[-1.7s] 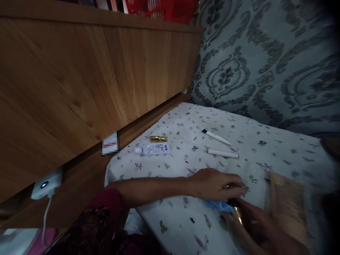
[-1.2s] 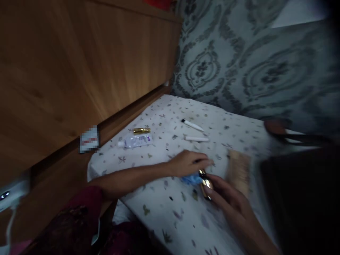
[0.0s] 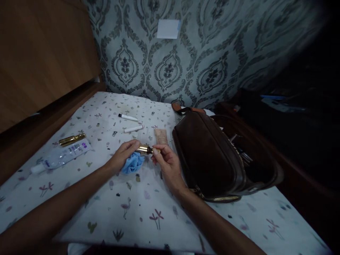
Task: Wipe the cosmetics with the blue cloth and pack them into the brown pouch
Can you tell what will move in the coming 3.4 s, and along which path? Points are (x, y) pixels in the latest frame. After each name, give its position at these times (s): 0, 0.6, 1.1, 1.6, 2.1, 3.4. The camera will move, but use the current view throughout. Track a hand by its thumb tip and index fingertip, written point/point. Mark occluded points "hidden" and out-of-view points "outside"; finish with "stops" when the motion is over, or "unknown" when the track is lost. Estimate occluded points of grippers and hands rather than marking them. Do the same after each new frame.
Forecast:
blue cloth: (133, 164) (134, 165) (133, 164) (135, 164) (140, 170) (223, 201)
gold tube with black band: (148, 150) (151, 149) (149, 148) (149, 149) (147, 160) (307, 187)
left hand: (143, 141)/(142, 151) (144, 147)/(144, 146) (142, 142)/(143, 148) (145, 148)/(146, 146) (146, 154)/(144, 161) (250, 156)/(236, 169)
right hand: (153, 148)/(153, 148) (155, 148)/(156, 149) (152, 151)/(154, 148) (155, 148)/(157, 151) (145, 161)/(146, 163) outside/(326, 181)

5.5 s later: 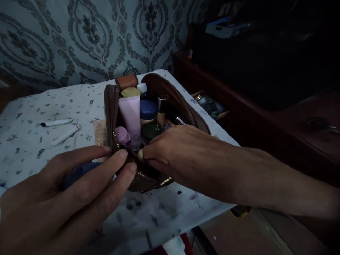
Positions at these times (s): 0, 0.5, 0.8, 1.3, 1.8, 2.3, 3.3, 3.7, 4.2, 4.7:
blue cloth: (80, 174) (80, 172) (82, 172) (84, 170) (88, 203) (100, 184) outside outside (30, 179) (40, 176)
shiny gold mascara tube: outside outside outside outside outside outside outside (13, 166) (47, 169) (47, 178)
left hand: (91, 192)/(129, 170) (96, 185)/(141, 169) (99, 185)/(137, 172) (98, 183)/(138, 167) (93, 181)/(109, 166) (94, 202)/(103, 185) outside (1, 174)/(10, 167) (18, 179)/(46, 164) unknown
right hand: (145, 165)/(156, 177) (149, 165)/(153, 171) (157, 155)/(156, 164) (159, 161)/(155, 167) (159, 173)/(164, 179) (158, 250)/outside (42, 224)/(58, 225) (40, 221)/(60, 220) (49, 193)/(61, 178) (58, 187)/(65, 172)

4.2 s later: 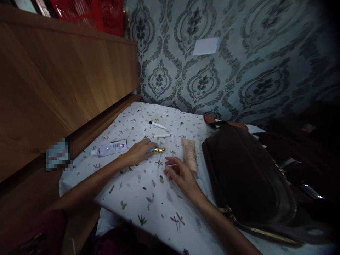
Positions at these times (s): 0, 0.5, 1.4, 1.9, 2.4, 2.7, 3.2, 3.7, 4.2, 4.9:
blue cloth: (151, 149) (155, 152) (162, 155) (157, 161) (151, 164) (151, 164) (153, 164) (156, 163) (161, 167) (153, 170)
shiny gold mascara tube: (158, 150) (157, 155) (162, 159) (164, 161) (163, 161) (162, 162) (164, 164) (161, 166) (164, 164) (163, 160)
right hand: (165, 166)/(165, 161) (165, 166)/(165, 159) (166, 158)/(165, 155) (169, 156)/(172, 159) (173, 155)/(170, 156) (169, 157)/(170, 155) (174, 153)/(169, 159) (169, 157)/(169, 160) (174, 153)/(173, 163) (171, 156)/(173, 154)

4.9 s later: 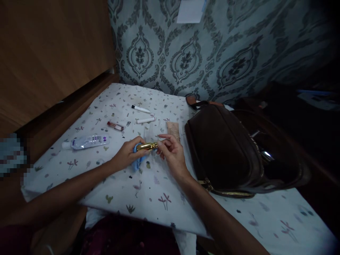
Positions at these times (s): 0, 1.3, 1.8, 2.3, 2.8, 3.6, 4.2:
blue cloth: (139, 157) (150, 147) (134, 157) (140, 160) (155, 169) (244, 173) (227, 168)
shiny gold mascara tube: (148, 146) (152, 149) (141, 156) (151, 144) (183, 151) outside (300, 153)
left hand: (149, 151)/(145, 148) (146, 154)/(151, 153) (143, 139)/(139, 149) (146, 143)/(148, 142) (169, 151)/(165, 159) (247, 161)/(268, 155) (220, 159)/(241, 156)
right hand: (157, 141)/(158, 138) (148, 148)/(150, 150) (140, 161)/(140, 159) (147, 153)/(149, 146) (177, 161)/(177, 144) outside (298, 156)/(300, 145)

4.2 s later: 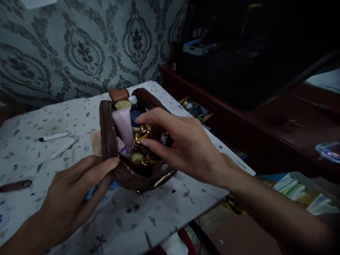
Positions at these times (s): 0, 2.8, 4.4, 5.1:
blue cloth: (101, 188) (104, 174) hidden hidden
shiny gold mascara tube: (142, 135) (131, 134) hidden hidden
left hand: (103, 174)/(118, 159) (107, 187)/(119, 159) (109, 178)/(120, 153) (106, 176)/(119, 153)
right hand: (145, 138)/(136, 128) (128, 137)/(130, 136) unknown

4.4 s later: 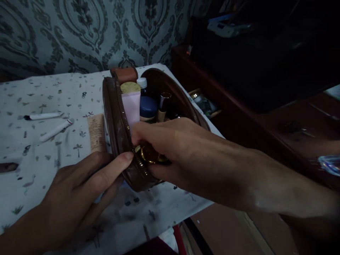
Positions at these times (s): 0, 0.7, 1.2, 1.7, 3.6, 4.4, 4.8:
blue cloth: hidden hidden (102, 193) (106, 192) (69, 182) (12, 151) (57, 134)
white cosmetic pen with purple marking: (56, 130) (56, 130) (56, 130) (56, 130) (56, 130) (56, 130) outside
left hand: (111, 176)/(130, 152) (107, 173)/(129, 152) (109, 172)/(131, 151) (112, 173)/(133, 150) (63, 184)/(66, 180) (3, 150)/(12, 155) (53, 137)/(56, 137)

